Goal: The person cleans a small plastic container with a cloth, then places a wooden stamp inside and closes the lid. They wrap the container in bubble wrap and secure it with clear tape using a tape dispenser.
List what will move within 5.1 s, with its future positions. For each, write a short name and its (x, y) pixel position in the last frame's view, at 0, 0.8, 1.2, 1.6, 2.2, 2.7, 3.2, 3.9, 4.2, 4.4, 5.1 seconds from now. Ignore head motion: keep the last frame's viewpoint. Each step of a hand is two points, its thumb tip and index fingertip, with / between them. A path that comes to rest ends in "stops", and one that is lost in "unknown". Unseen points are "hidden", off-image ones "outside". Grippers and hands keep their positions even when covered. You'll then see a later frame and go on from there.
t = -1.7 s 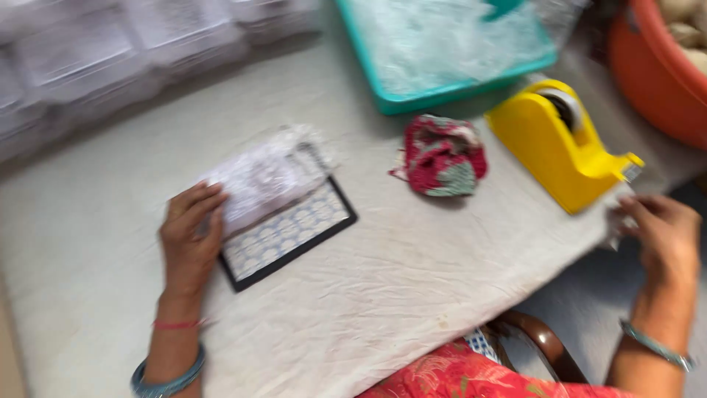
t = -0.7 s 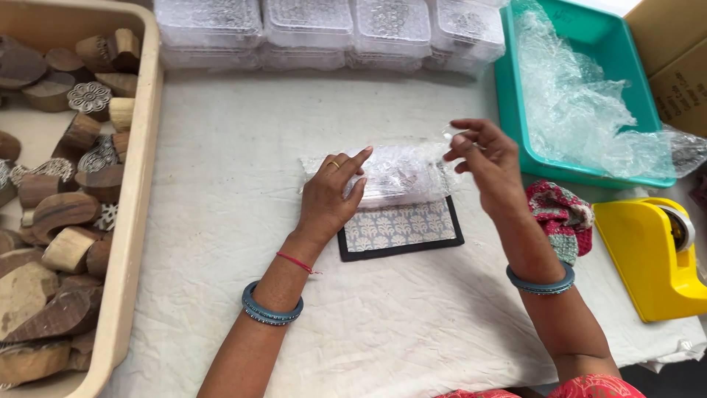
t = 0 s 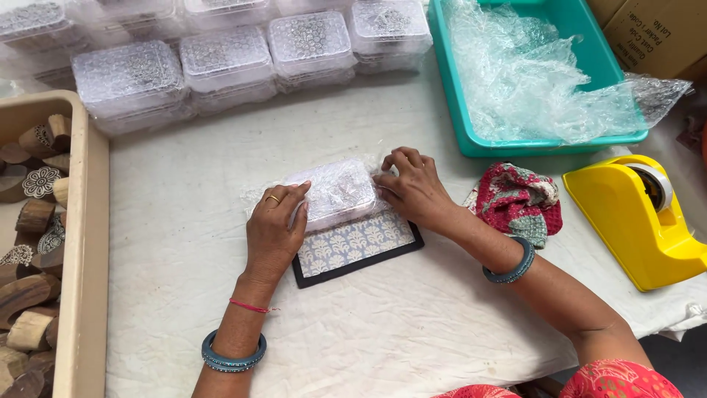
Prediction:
left hand: (305, 205)/(309, 183) (392, 211)/(374, 172) (390, 209)/(373, 171) (391, 205)/(370, 157) (361, 182)/(354, 180) (362, 208)/(346, 189) stops
right hand: (381, 195)/(376, 181) (413, 168)/(412, 139) (407, 192)/(393, 154) (379, 172)/(383, 162) (371, 181)/(374, 168) (367, 174)/(356, 151) (346, 173)/(337, 160) (346, 174)/(343, 157) (352, 174)/(345, 158) (356, 174)/(347, 159) (397, 176)/(373, 159)

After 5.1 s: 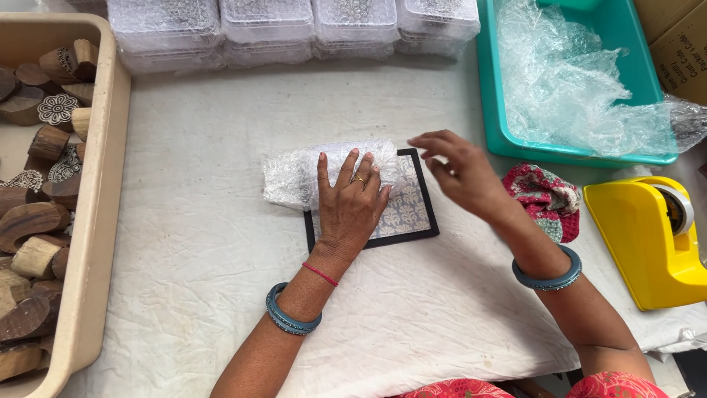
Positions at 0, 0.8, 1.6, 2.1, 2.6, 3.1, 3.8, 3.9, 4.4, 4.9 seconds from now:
bubble-wrapped plastic container: (346, 174) (347, 171) (348, 167) (350, 165) (351, 165) (350, 164) (359, 168) (361, 168) (353, 175) (370, 172)
left hand: (387, 187)/(374, 170) (372, 199)/(367, 168) (292, 202)/(256, 163) (284, 176)/(257, 138) (289, 167)/(281, 154) (287, 159)/(287, 154) (311, 132)/(304, 129) (304, 135)/(303, 131) (316, 192)/(309, 162) (350, 200)/(337, 155)
right hand: (430, 162)/(410, 142) (405, 184)/(382, 164) (313, 206)/(306, 170) (310, 182)/(313, 180) (312, 185)/(301, 147) (315, 183)/(311, 163) (346, 166)/(328, 128) (327, 178)/(323, 158) (332, 179)/(330, 173) (344, 178)/(341, 169)

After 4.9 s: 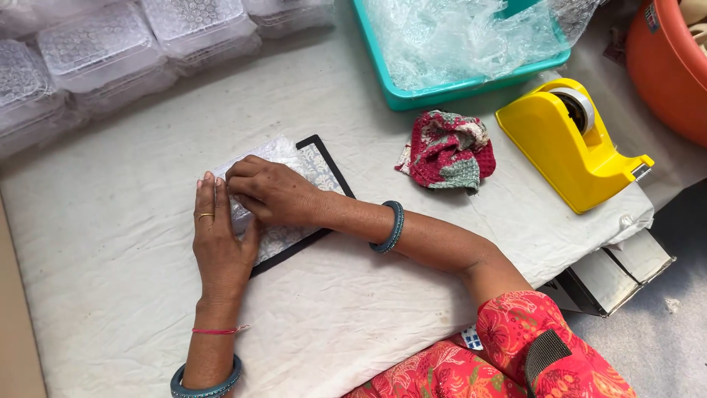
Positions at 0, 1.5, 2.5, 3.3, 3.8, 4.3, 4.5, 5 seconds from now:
bubble-wrapped plastic container: (263, 182) (244, 188) (259, 194) (255, 194) (251, 193) (252, 192) (240, 195) (235, 202)
clear tape strip: hidden hidden hidden (622, 130) (635, 204) (636, 207) (610, 191) (240, 205)
left hand: (255, 216)/(219, 179) (225, 213)/(218, 186) (234, 226)/(230, 203) (225, 225)/(221, 202) (223, 226)/(216, 207) (226, 225)/(219, 205) (216, 228)/(208, 205) (221, 227)/(206, 204)
right hand: (235, 200)/(229, 191) (250, 212)/(229, 191) (682, 119)/(685, 112) (650, 141)/(649, 139) (655, 183)/(651, 182) (654, 186)/(660, 189) (609, 148)/(607, 155) (214, 202)/(233, 198)

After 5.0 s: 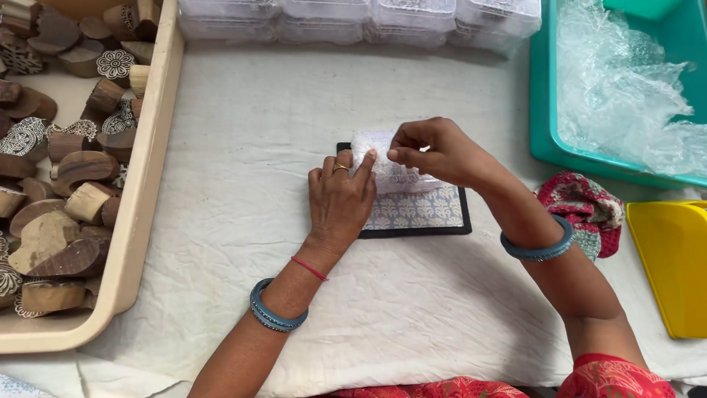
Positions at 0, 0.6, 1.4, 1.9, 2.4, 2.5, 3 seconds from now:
clear tape strip: (404, 166) (382, 156) hidden hidden hidden hidden hidden
left hand: (371, 177)/(372, 151) (374, 174)/(366, 160) (375, 175)/(359, 154) (361, 160)/(346, 148) (354, 165)/(344, 159) (354, 167)/(341, 149) (389, 203)/(351, 149)
right hand: (389, 153)/(397, 158) (374, 146)/(387, 142) (394, 188)/(388, 147) (458, 154)/(455, 149) (462, 201)/(447, 175) (463, 202)/(452, 171) (421, 211)/(422, 138)

